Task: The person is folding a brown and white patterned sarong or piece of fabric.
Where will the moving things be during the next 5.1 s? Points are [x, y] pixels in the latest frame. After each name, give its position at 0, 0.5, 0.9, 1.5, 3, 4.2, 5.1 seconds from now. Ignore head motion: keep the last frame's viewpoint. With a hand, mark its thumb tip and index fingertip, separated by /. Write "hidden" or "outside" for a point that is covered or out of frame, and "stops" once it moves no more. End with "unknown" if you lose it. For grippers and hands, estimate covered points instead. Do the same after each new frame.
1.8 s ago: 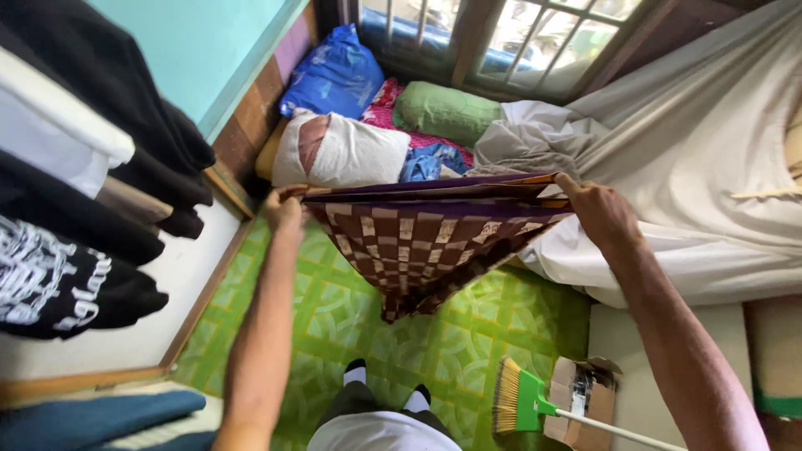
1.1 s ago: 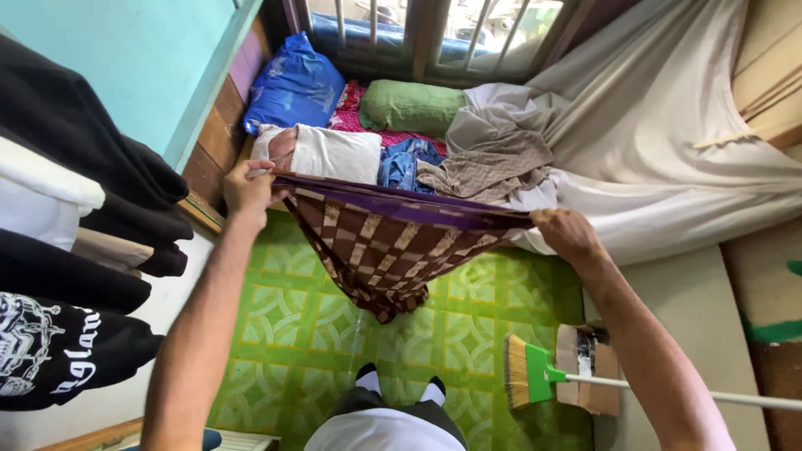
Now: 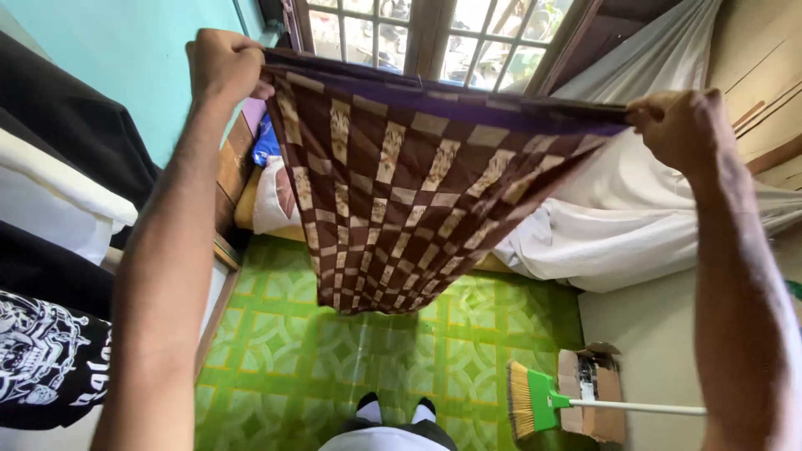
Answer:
brown and white patterned sarong: [407, 182] [420, 179] [429, 203] [427, 217] [359, 257] [348, 266] [383, 261]
left hand: [250, 52]/[263, 50] [249, 60]/[260, 61] [290, 138]/[284, 117] [278, 142]/[280, 147] [191, 170]/[201, 180] [173, 182]/[182, 193] [212, 200]/[220, 204]
right hand: [636, 115]/[633, 110] [642, 102]/[643, 96] [627, 130]/[621, 132] [639, 123]/[621, 142] [521, 216]/[518, 208] [515, 232]/[491, 215] [536, 176]/[537, 172]

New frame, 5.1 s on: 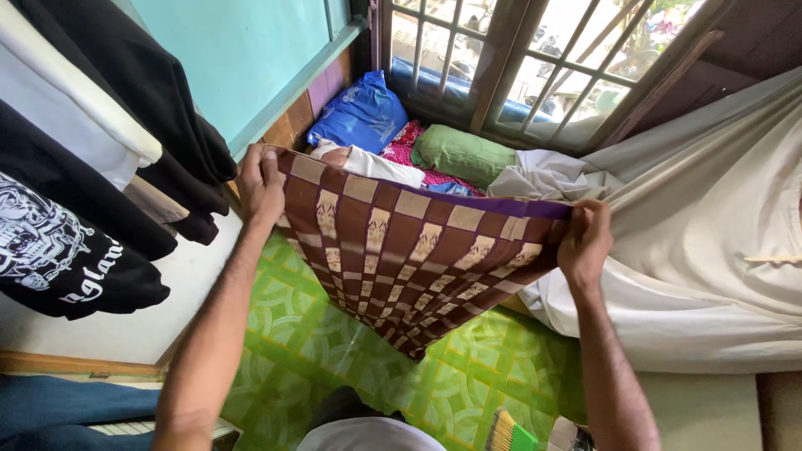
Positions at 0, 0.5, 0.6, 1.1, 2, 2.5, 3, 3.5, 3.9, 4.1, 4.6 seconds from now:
brown and white patterned sarong: [407, 251] [413, 269] [403, 294] [445, 221] [448, 223] [447, 226] [451, 242] [458, 219] [455, 204] [454, 198] [441, 225]
left hand: [269, 153]/[275, 159] [342, 254]/[344, 245] [334, 240]/[334, 242] [358, 213]/[350, 153] [351, 190]/[350, 176] [347, 148]/[344, 139] [366, 169]/[351, 139] [370, 141]/[365, 101] [359, 126]/[362, 104] [351, 111]/[352, 87] [338, 154]/[330, 139]
right hand: [583, 208]/[584, 204] [473, 277]/[480, 260] [485, 272]/[484, 263] [546, 230]/[544, 216] [570, 252]/[572, 227] [602, 222]/[592, 217] [597, 233]/[605, 230] [610, 214]/[645, 187] [622, 197]/[636, 170] [637, 188]/[654, 164] [589, 249]/[586, 227]

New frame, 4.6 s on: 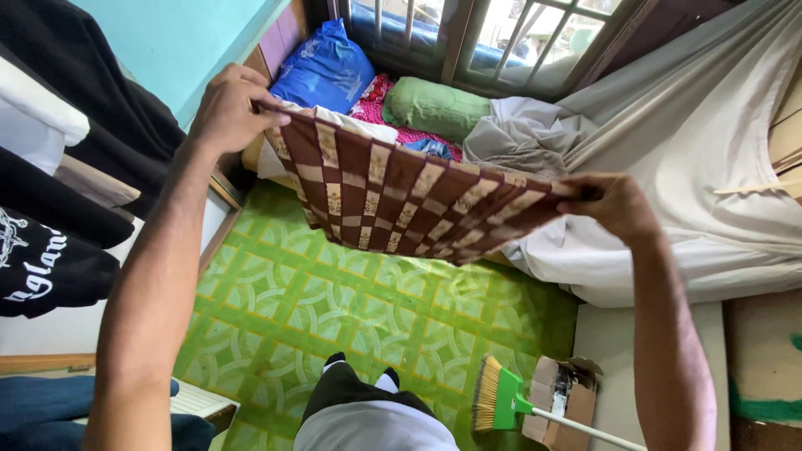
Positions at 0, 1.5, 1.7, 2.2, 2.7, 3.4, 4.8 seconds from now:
brown and white patterned sarong: [407, 194] [438, 167] [418, 184] [364, 216] [346, 214] [297, 193] [324, 233]
left hand: [284, 123]/[273, 106] [333, 93]/[337, 76] [385, 116]/[395, 107] [392, 167]/[386, 137] [352, 161]/[352, 155] [241, 163]/[228, 158] [266, 248]/[250, 245]
right hand: [566, 207]/[562, 183] [550, 93]/[552, 67] [474, 105]/[461, 102] [403, 155]/[404, 137] [374, 168]/[376, 152] [386, 162]/[373, 165] [380, 185]/[375, 193]

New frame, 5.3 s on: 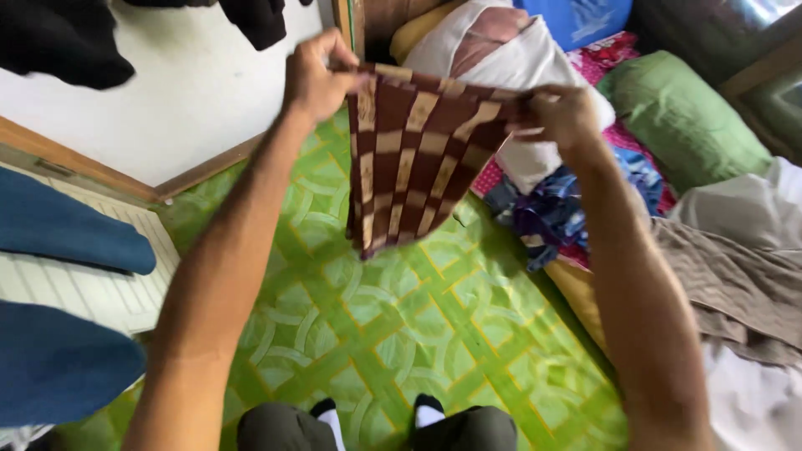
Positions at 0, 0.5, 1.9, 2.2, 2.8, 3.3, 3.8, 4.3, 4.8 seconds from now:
brown and white patterned sarong: [416, 150] [391, 197] [420, 279] [420, 269] [434, 270] [431, 263] stops
left hand: [365, 79]/[347, 69] [353, 226]/[347, 221] [452, 373]/[459, 360] [415, 293]/[425, 290] [376, 239]/[383, 232] [363, 228]/[369, 224] [366, 210]/[368, 213] [361, 222]/[365, 223] [350, 239]/[359, 231]
right hand: [535, 95]/[519, 100] [471, 215]/[462, 218] [511, 309]/[513, 303] [473, 320]/[472, 311] [382, 265]/[391, 245] [386, 250]/[388, 240] [384, 248]/[388, 244] [389, 251]/[394, 249] [382, 268]/[380, 261]

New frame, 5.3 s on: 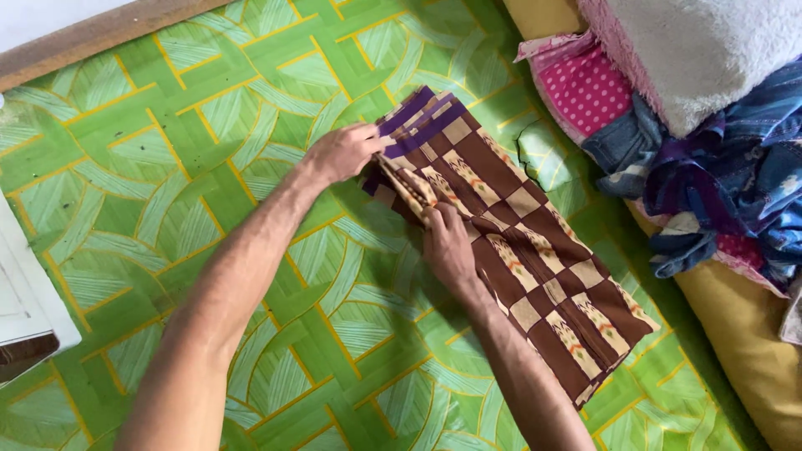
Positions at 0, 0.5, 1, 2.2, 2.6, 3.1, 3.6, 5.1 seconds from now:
brown and white patterned sarong: [504, 241] [511, 243] [499, 240] [490, 254] [491, 255] [539, 284] [503, 302] [428, 255]
left hand: [375, 155]/[379, 154] [371, 190]/[373, 187] [377, 181]/[377, 181] [355, 244]/[350, 243] [356, 242]/[354, 241] [323, 184]/[328, 182] [209, 201]/[228, 186] [335, 211]/[318, 179]
right hand: [428, 230]/[427, 210] [433, 245]/[428, 234] [474, 300]/[461, 282] [593, 393]/[595, 385] [597, 397]/[598, 387] [762, 374]/[771, 360] outside [507, 253]/[527, 228]

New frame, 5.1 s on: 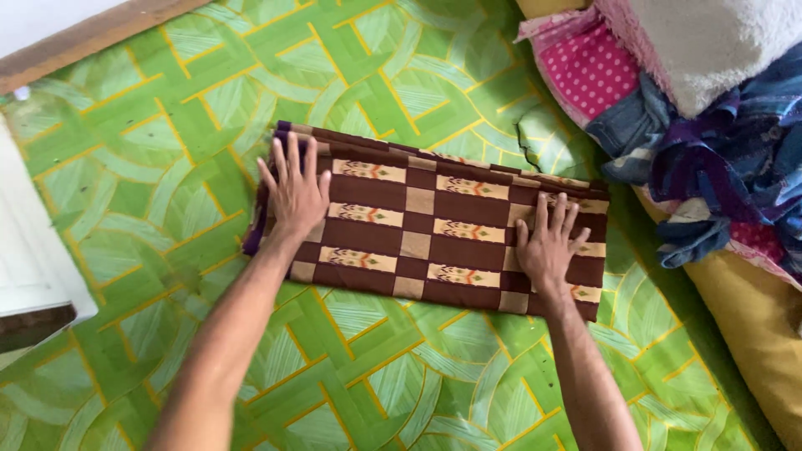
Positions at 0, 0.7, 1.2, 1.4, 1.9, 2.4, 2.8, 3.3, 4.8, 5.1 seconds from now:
brown and white patterned sarong: [429, 223] [435, 229] [471, 259] [492, 266] [485, 251] [484, 252] [493, 254] [486, 258] [501, 252] [495, 252]
left hand: [328, 172]/[309, 137] [298, 246]/[245, 221] [389, 278]/[390, 251] [453, 310]/[454, 277] [428, 315]/[399, 259] [413, 328]/[419, 290] [427, 331]/[430, 314] [423, 322]/[437, 298] [448, 269]/[447, 244] [456, 253]/[461, 211]
right hand: [515, 223]/[537, 195] [365, 264]/[369, 227] [388, 205]/[375, 200] [410, 233]/[451, 182] [486, 227]/[514, 210] [419, 218]/[423, 207] [528, 179]/[537, 170] [490, 218]/[515, 206] [539, 263]/[592, 246] [537, 272]/[574, 262]

